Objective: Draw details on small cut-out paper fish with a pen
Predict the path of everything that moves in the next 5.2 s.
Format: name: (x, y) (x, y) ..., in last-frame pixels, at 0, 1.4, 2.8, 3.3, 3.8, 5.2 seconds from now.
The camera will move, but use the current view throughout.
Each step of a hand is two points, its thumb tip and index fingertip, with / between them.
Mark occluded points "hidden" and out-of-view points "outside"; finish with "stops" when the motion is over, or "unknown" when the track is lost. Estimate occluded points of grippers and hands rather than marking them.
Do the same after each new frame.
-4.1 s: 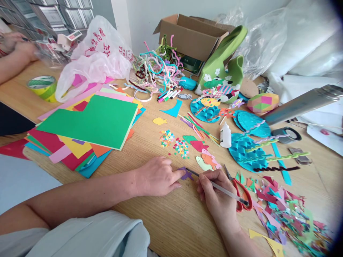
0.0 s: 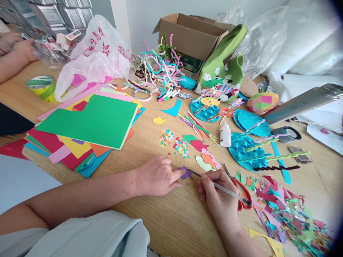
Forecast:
clear pen with black tip: (218, 186) (221, 193) (227, 187) (218, 184) (219, 185) (211, 182)
left hand: (179, 185)/(183, 171) (180, 182)/(186, 170) (172, 171)/(180, 172) (175, 171)/(184, 172) stops
right hand: (201, 172)/(208, 183) (206, 177)/(209, 186) (209, 175)/(210, 177) (200, 174)/(201, 179) (204, 175)/(204, 182) (196, 174)/(199, 181)

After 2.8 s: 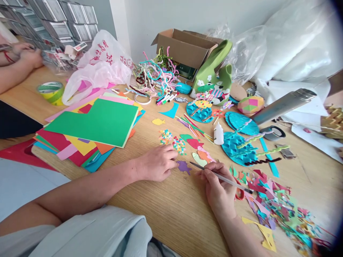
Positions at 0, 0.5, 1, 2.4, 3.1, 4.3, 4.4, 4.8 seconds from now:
clear pen with black tip: (220, 177) (212, 175) (213, 176) (206, 173) stops
right hand: (204, 167)/(205, 170) (196, 167)/(198, 172) (199, 168)/(200, 174) (192, 167)/(196, 174) stops

